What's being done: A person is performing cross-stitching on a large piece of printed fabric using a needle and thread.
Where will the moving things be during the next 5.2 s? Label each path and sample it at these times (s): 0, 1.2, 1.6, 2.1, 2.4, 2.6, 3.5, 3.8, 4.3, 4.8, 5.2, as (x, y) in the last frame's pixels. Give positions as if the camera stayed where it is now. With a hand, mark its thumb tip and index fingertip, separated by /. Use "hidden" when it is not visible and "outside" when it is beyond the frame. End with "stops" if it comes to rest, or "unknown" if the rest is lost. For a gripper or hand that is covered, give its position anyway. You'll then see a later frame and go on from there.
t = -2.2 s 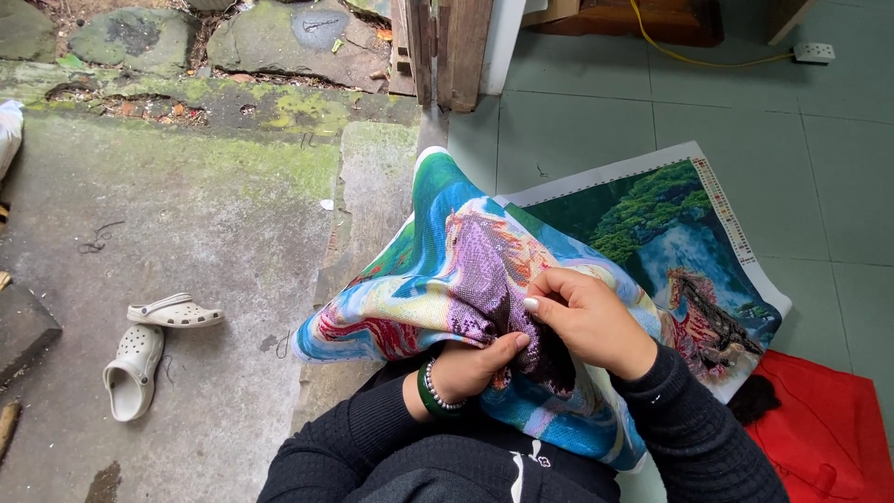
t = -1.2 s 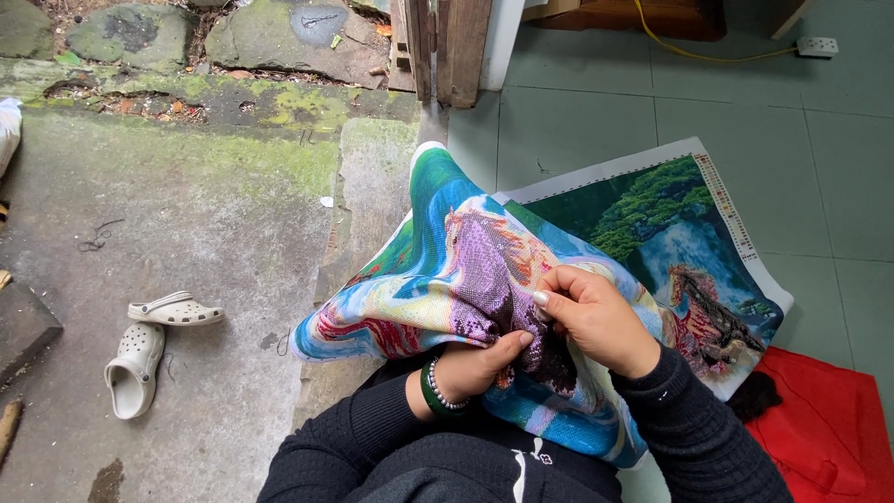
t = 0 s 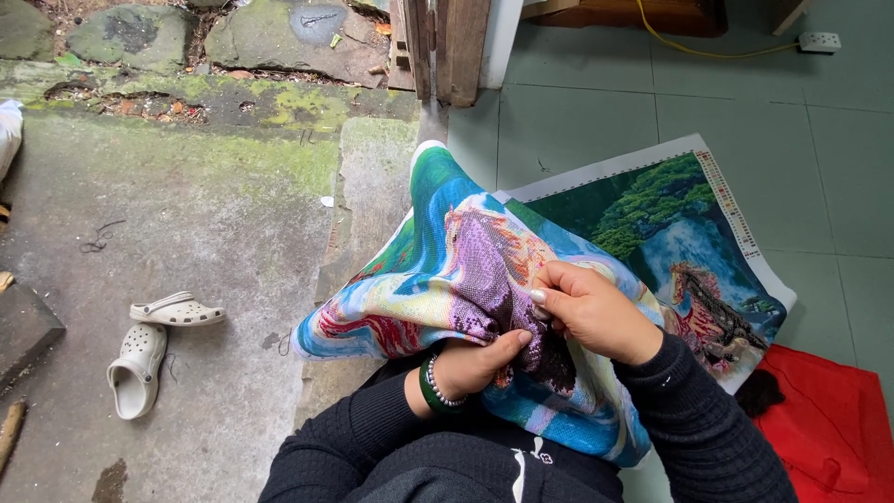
large horse-print cross-stitch fabric: (520, 277) (521, 277) (523, 278) (538, 277) (553, 278) (555, 280) (551, 288) stops
needle with dark thread: (531, 303) (528, 306) (527, 311) (529, 324) (570, 323) (573, 321) (568, 406) (598, 452) (649, 459) (695, 465) (742, 417)
left hand: (533, 318)/(536, 307) (531, 329)/(538, 316) (522, 322)/(527, 309) (525, 329)/(535, 298) (550, 325)/(550, 319) (561, 319)/(554, 311) (512, 398)/(523, 371) (451, 441)/(464, 398) (532, 350)/(534, 305) (554, 373)/(554, 319) (570, 391)/(557, 318)
right hand: (536, 291)/(540, 303) (532, 296)/(539, 308) (532, 303)/(523, 299) (537, 343)/(528, 332) (586, 334)/(573, 326) (581, 324)/(568, 290) (585, 416)/(575, 408) (635, 492)/(620, 482) unknown

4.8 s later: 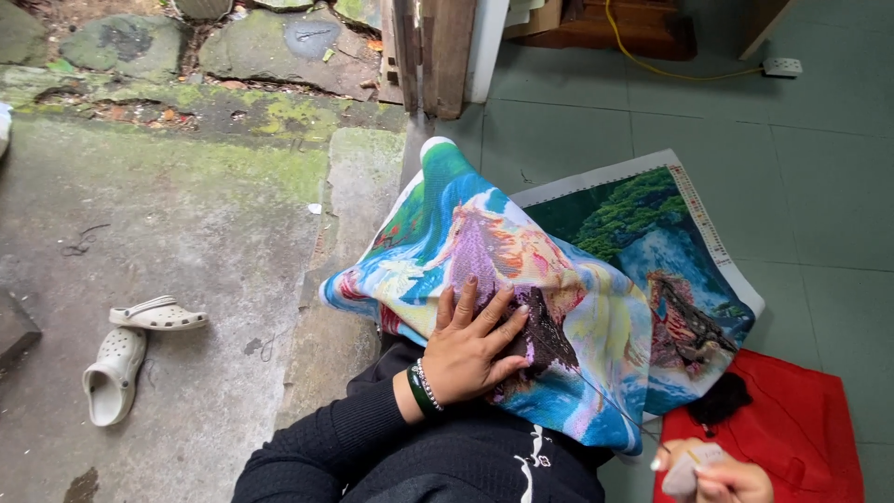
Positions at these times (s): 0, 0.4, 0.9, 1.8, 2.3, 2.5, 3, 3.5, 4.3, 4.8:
needle with dark thread: (657, 447) (692, 392) (712, 425) (531, 336) (528, 366) (535, 335) (520, 334) stops
left hand: (526, 362)/(526, 310) (541, 380)/(530, 310) (536, 377)/(528, 313) (465, 348)/(478, 320) (510, 317)/(510, 290) (509, 328)/(510, 301) (506, 331)/(503, 303) (507, 333)/(503, 304) (509, 324)/(506, 301) (509, 322)/(508, 298)
right hand: (709, 473)/(700, 473) (770, 422)/(770, 424) (783, 467)/(788, 477) (541, 334)/(536, 338) (541, 359)/(533, 359) (547, 344)/(537, 335) (532, 342)/(523, 332) (532, 341)/(523, 331) (532, 328)/(524, 327) (530, 328)/(523, 328)

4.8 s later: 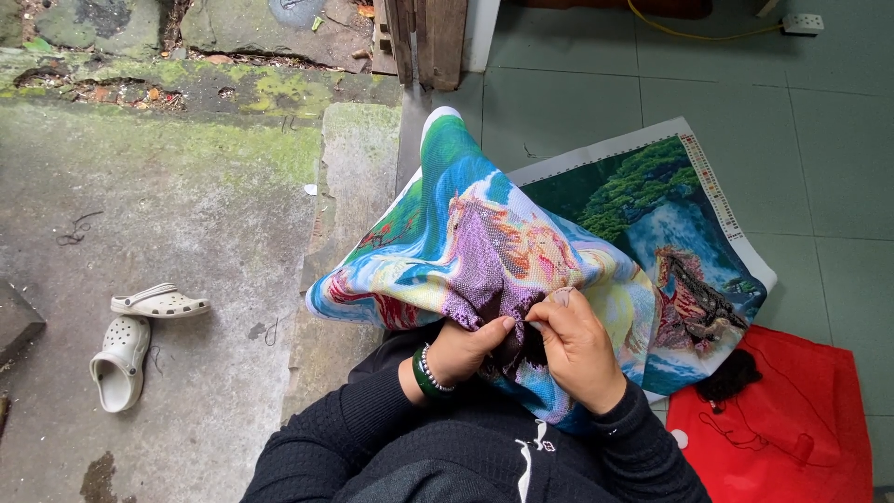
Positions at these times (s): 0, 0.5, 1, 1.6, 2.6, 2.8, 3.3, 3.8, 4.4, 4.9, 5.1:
needle with dark thread: (525, 321) (517, 319) (539, 346) (630, 302) (523, 339) (523, 349) (526, 336) (522, 339) (523, 339) (515, 331) (514, 328)
left hand: (514, 312)/(513, 286) (514, 331)/(518, 294) (517, 335)/(516, 296) (514, 329)/(507, 285) (518, 332)/(525, 325) (519, 332)/(526, 319) (520, 332)/(524, 339) (520, 333)/(524, 351) (520, 334)/(523, 359) (509, 319)/(506, 306) (514, 311)/(512, 316)
right hand: (537, 318)/(529, 319) (535, 331)/(518, 309) (591, 340)/(592, 333) (660, 317)/(664, 318) (529, 345)/(531, 342) (527, 357)/(530, 356) (533, 343)/(533, 343) (526, 345)/(529, 347) (528, 343)/(530, 348) (519, 334)/(522, 338) (518, 333)/(520, 333)

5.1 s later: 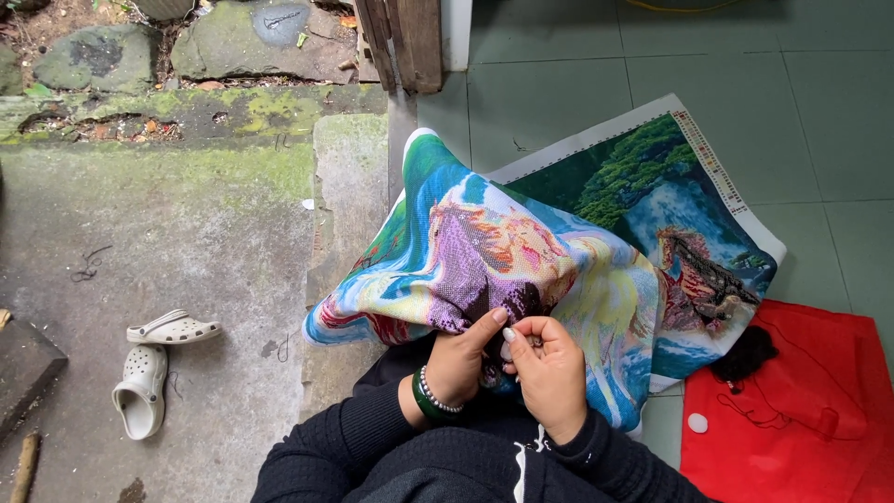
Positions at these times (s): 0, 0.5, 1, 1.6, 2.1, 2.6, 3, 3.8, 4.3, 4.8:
left hand: (502, 312)/(501, 317) (502, 314)/(500, 325) (500, 315)/(502, 332) (501, 316)/(500, 331) (500, 315)/(500, 338) (499, 316)/(499, 337) (498, 316)/(499, 333) (497, 317)/(498, 327) (498, 317)/(499, 336) (497, 324)/(498, 300)
right hand: (509, 333)/(512, 333) (509, 330)/(510, 331) (503, 343)/(512, 344) (504, 339)/(511, 338) (502, 343)/(508, 341) (501, 342)/(508, 341) (501, 344)/(507, 344) (501, 344)/(505, 344) (502, 338)/(509, 337) (508, 327)/(516, 293)

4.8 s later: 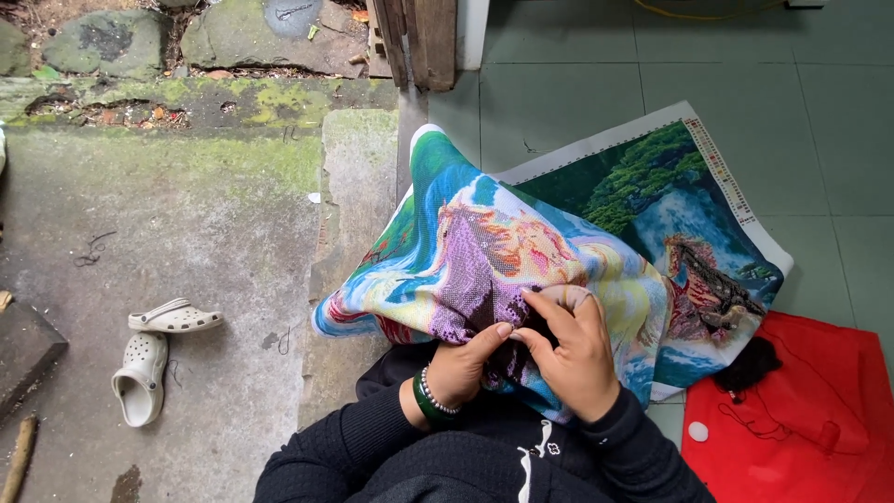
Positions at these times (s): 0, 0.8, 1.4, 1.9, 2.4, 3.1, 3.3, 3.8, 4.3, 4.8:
needle with dark thread: (514, 328) (642, 264) (529, 326) (521, 328) (520, 326) (520, 325) (520, 325) (521, 321) stops
right hand: (519, 329)/(528, 295) (732, 239)/(727, 236) (551, 331)/(540, 319) (534, 334)/(525, 326) (534, 332)/(523, 324) (533, 330)/(524, 324) (533, 331)/(523, 326) (533, 319)/(525, 319) (529, 312)/(522, 317) (526, 310)/(519, 313)

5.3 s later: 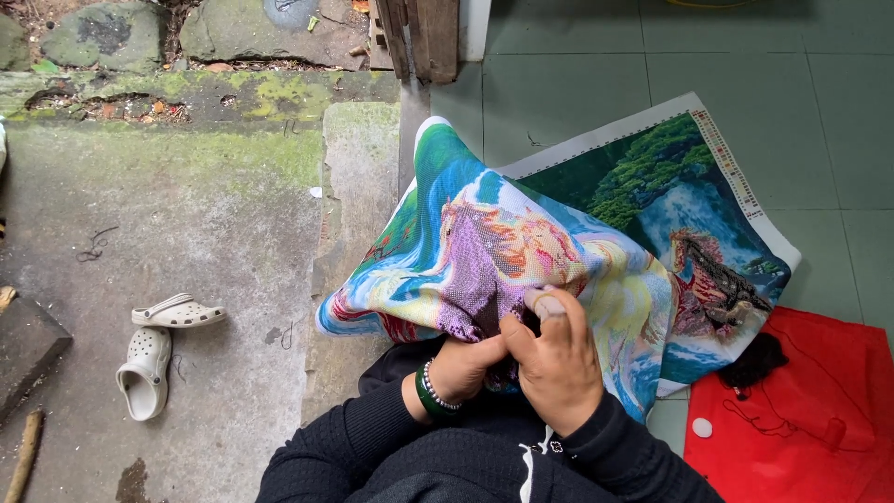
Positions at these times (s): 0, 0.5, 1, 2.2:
needle with dark thread: (517, 316) (624, 450) hidden (518, 325)
right hand: (524, 333)/(504, 318) (629, 459)/(624, 438) (636, 402)/(619, 395) (532, 342)/(536, 349)

